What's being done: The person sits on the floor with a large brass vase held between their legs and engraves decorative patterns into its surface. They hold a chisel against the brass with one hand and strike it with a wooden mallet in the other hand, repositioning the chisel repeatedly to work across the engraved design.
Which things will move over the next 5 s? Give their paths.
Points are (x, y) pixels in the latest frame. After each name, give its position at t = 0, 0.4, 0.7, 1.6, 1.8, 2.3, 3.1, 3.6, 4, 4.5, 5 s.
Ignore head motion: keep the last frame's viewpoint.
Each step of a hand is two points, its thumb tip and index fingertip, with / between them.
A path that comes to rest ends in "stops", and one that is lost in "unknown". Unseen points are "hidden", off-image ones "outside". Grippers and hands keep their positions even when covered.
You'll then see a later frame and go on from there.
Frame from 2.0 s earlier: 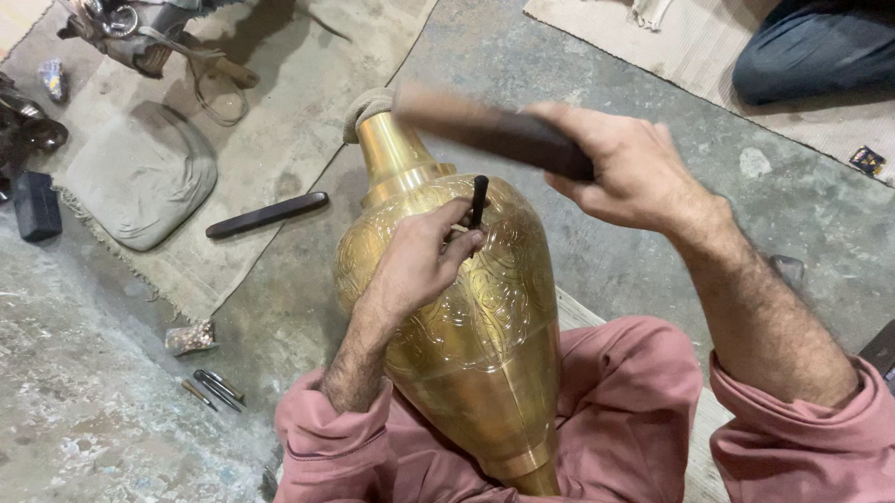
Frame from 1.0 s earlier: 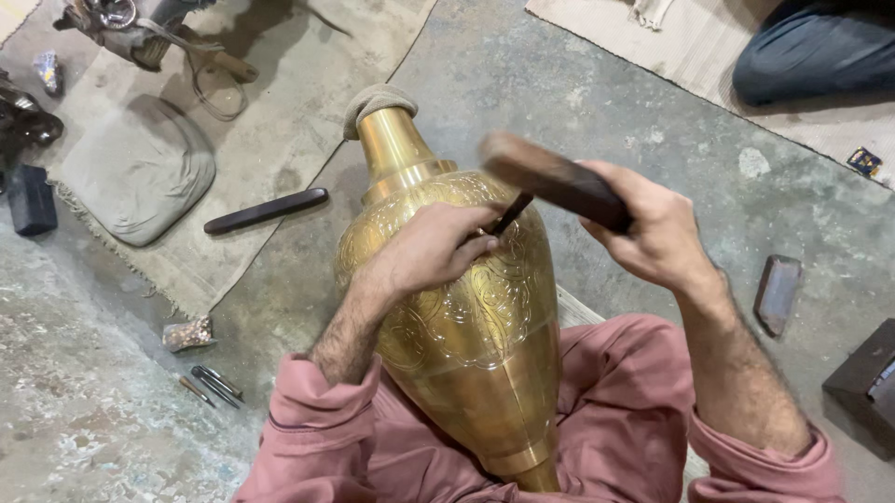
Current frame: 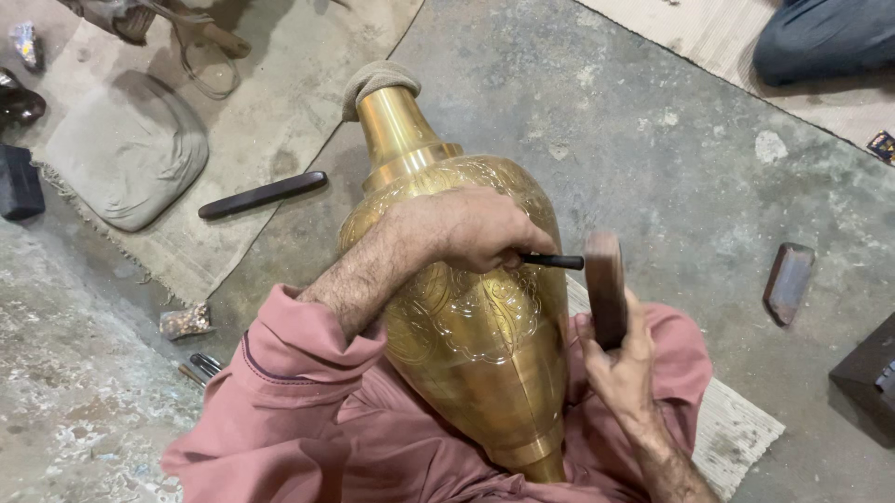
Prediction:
wooden bar mallet: (608, 310) (592, 305) (594, 291) (638, 219) (612, 228) (647, 249) (646, 160) (573, 156) (487, 146) (492, 140) (597, 131)
small dark metal chisel: (545, 260) (534, 201) (527, 205) (515, 198) (513, 196) (524, 214) (487, 195) (436, 225) (426, 240) (428, 223) (455, 206)
left hand: (514, 270)/(553, 259) (516, 233)/(552, 199) (502, 237)/(532, 195) (496, 240)/(516, 194) (497, 238)/(521, 193) (496, 245)/(532, 203) (476, 235)/(489, 185) (457, 247)/(433, 230) (453, 246)/(427, 236) (457, 240)/(436, 228) (466, 227)/(452, 216)
right hand: (587, 318)/(599, 313) (572, 330)/(591, 282) (577, 319)/(599, 261) (624, 245)/(638, 175) (606, 259)/(616, 190) (618, 276)/(653, 220) (623, 181)/(638, 110) (581, 163)/(494, 116) (519, 172)/(474, 97) (520, 150)/(445, 92) (590, 134)/(524, 95)

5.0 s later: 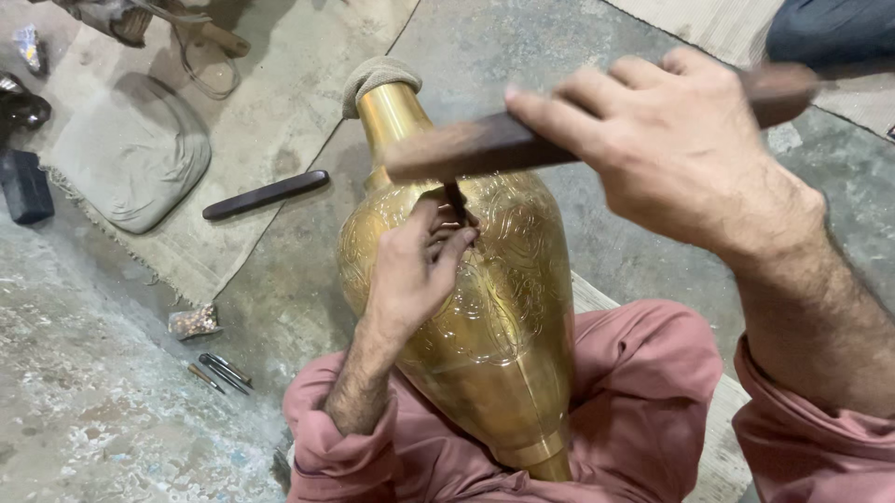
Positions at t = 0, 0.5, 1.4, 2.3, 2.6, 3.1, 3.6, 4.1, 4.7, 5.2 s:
wooden bar mallet: (601, 126) (619, 179) (614, 141) (615, 174) (540, 128) (565, 133) (641, 223) (615, 308) (664, 213) (614, 292)
small dark metal chisel: (457, 204) (486, 196) (475, 204) (440, 227) (442, 225) (472, 207) (522, 214) (531, 216) (515, 213) (541, 245)
left hand: (469, 226)/(454, 215) (483, 236)/(490, 187) (478, 238)/(471, 195) (461, 247)/(440, 217) (460, 245)/(443, 221) (475, 241)/(470, 200) (501, 243)/(529, 203) (498, 241)/(530, 209) (495, 245)/(523, 199) (497, 258)/(541, 237)
right hand: (594, 129)/(525, 90) (623, 205)/(603, 143) (614, 171)/(595, 93) (607, 179)/(551, 139) (555, 165)/(539, 71) (564, 156)/(547, 86) (620, 232)/(648, 179) (592, 338)/(617, 266) (612, 258)/(635, 247) (583, 309)/(609, 303)

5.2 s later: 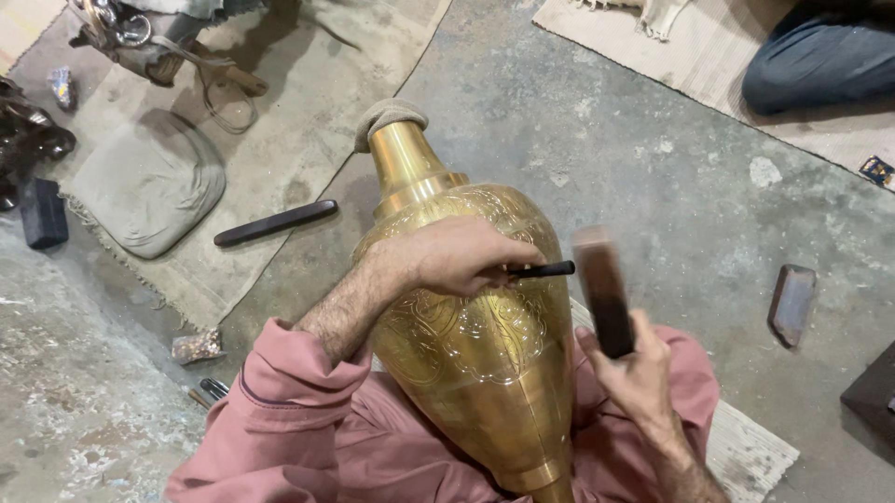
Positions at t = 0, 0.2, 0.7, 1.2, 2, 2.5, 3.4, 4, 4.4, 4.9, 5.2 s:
wooden bar mallet: (611, 319) (597, 333) (629, 312) (621, 292) (563, 170) (539, 261) (564, 209) (493, 205) (563, 175) (633, 239) (615, 308)
small dark metal chisel: (540, 271) (535, 251) (538, 264) (529, 252) (456, 230) (438, 299) (440, 273) (447, 250) (472, 225) (518, 238) (536, 264)
left hand: (498, 283)/(540, 263) (509, 275)/(532, 252) (501, 285)/(541, 262) (500, 273)/(531, 245) (462, 256)/(453, 221) (456, 287)/(438, 277) (464, 274)/(443, 261) (462, 266)/(447, 245) (476, 255)/(469, 218) (497, 266)/(518, 238) (499, 284)/(534, 261)
right hand: (582, 335)/(606, 329) (577, 360)/(597, 343) (591, 336)/(617, 328) (595, 311)/(614, 297) (578, 205)/(604, 167) (536, 238)/(565, 228) (586, 197)/(582, 180) (520, 201)/(543, 176) (588, 191)/(595, 169) (594, 265)/(615, 251) (591, 322)/(610, 315)

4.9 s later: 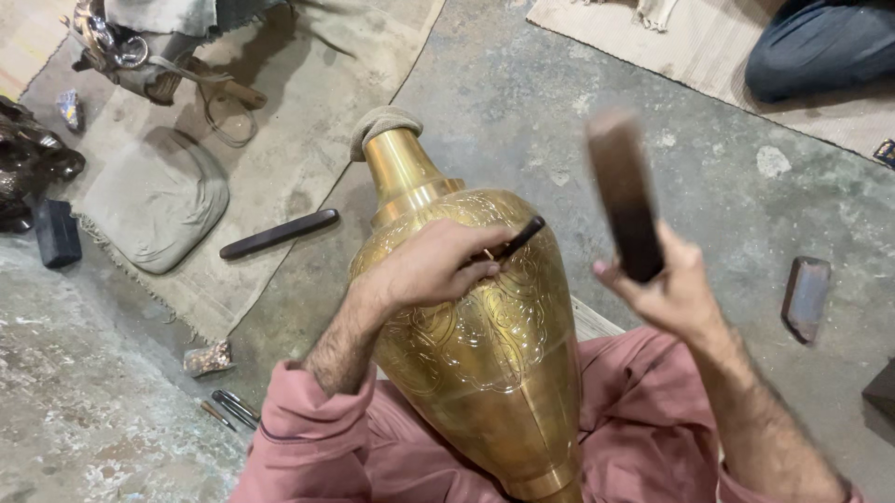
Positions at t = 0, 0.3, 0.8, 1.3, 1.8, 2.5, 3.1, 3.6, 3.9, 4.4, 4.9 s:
wooden bar mallet: (636, 238) (622, 307) (602, 324) (630, 312) (673, 253) (607, 302) (622, 295) (631, 265) (626, 267) (600, 290) (624, 310)
small dark metal chisel: (517, 242) (536, 266) (538, 265) (540, 268) (517, 240) (480, 237) (521, 270) (508, 254) (504, 252) (509, 252) (522, 277)
left hand: (497, 271)/(517, 242) (500, 289)/(534, 264) (510, 288)/(544, 265) (509, 288)/(542, 266) (493, 274)/(519, 233) (470, 272)/(482, 234) (487, 291)/(528, 263) (480, 282)/(510, 244) (482, 283)/(507, 240) (483, 282)/(510, 242) (489, 298)/(522, 273)
right hand: (597, 265)/(618, 250) (597, 322)/(616, 314) (588, 351)/(606, 333) (603, 333)/(621, 320) (632, 286)/(654, 273) (590, 334)/(604, 299) (596, 312)/(619, 295) (602, 288)/(623, 264) (600, 294)/(618, 269) (600, 319)/(611, 294) (592, 310)/(617, 303)

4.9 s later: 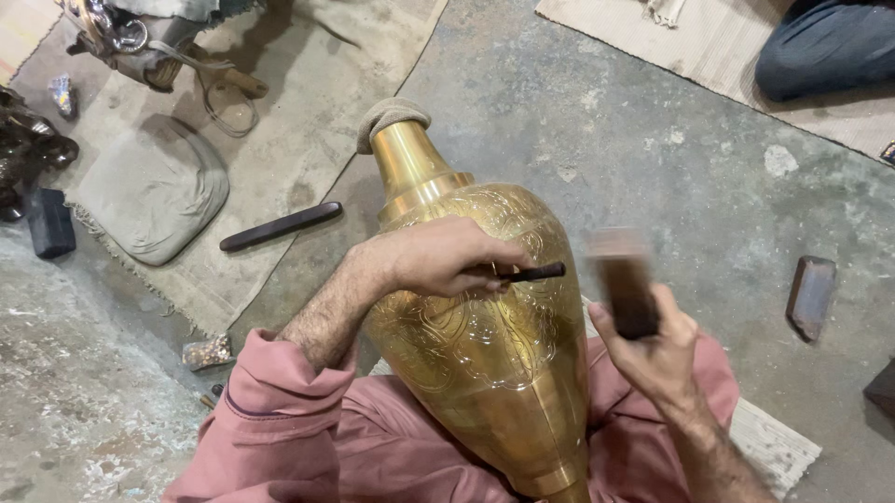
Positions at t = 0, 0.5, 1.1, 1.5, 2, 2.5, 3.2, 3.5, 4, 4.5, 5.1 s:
wooden bar mallet: (631, 307) (664, 313) (591, 228) (540, 150) (540, 141) (532, 108) (492, 108) (504, 142) (500, 133) (534, 127) (565, 187)
small dark metal chisel: (531, 274) (532, 283) (470, 199) (473, 201) (481, 199) (467, 205) (448, 209) (448, 210) (452, 214) (479, 204) (492, 241)
left hand: (498, 295)/(532, 269) (480, 294)/(531, 275) (480, 235)/(475, 203) (482, 237)/(473, 199) (488, 235)/(486, 194) (480, 241)/(467, 204) (468, 238)/(452, 213) (469, 237)/(454, 213) (470, 240)/(454, 212) (485, 244)/(485, 205) (495, 271)/(493, 233)
right hand: (598, 307)/(624, 300) (608, 319)/(623, 309) (609, 252)/(616, 228) (566, 184)/(562, 146) (561, 180)/(558, 147) (545, 155)/(547, 113) (524, 149)/(522, 108) (548, 146)/(512, 124) (527, 149)/(512, 131) (549, 171)/(554, 138) (569, 207)/(581, 186)

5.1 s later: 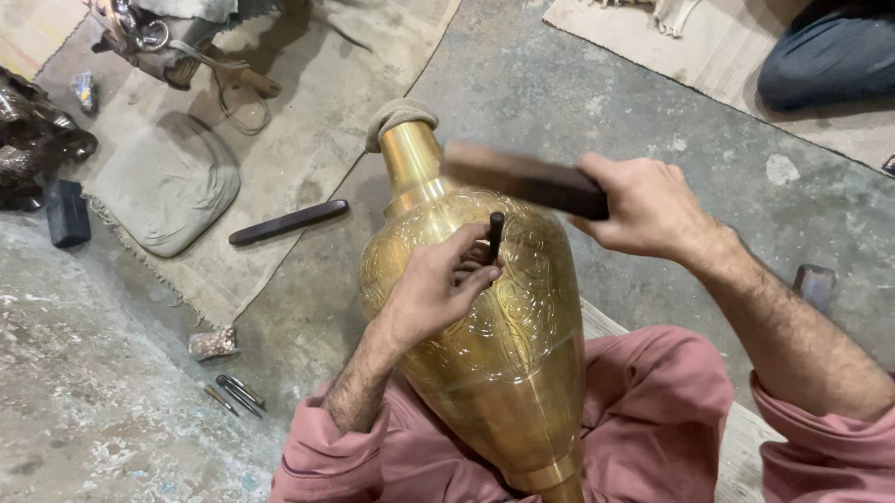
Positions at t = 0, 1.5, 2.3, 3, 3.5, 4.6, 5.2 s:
wooden bar mallet: (566, 190) (534, 175) (559, 199) (601, 287) (648, 288) (601, 286) (653, 220)
small dark metal chisel: (494, 240) (473, 251) (497, 247) (545, 235) (554, 247) (535, 226) (534, 227)
left hand: (496, 269)/(495, 232) (482, 274)/(467, 246) (494, 275)/(491, 239) (518, 266)/(553, 224) (522, 273)/(560, 246) (514, 265)/(542, 219) (515, 262)/(543, 221)
right hand: (570, 209)/(583, 189) (533, 206)/(547, 173) (581, 205)/(583, 197) (596, 324)/(610, 302) (607, 310)/(626, 302) (608, 312)/(609, 283) (609, 254)/(625, 231)

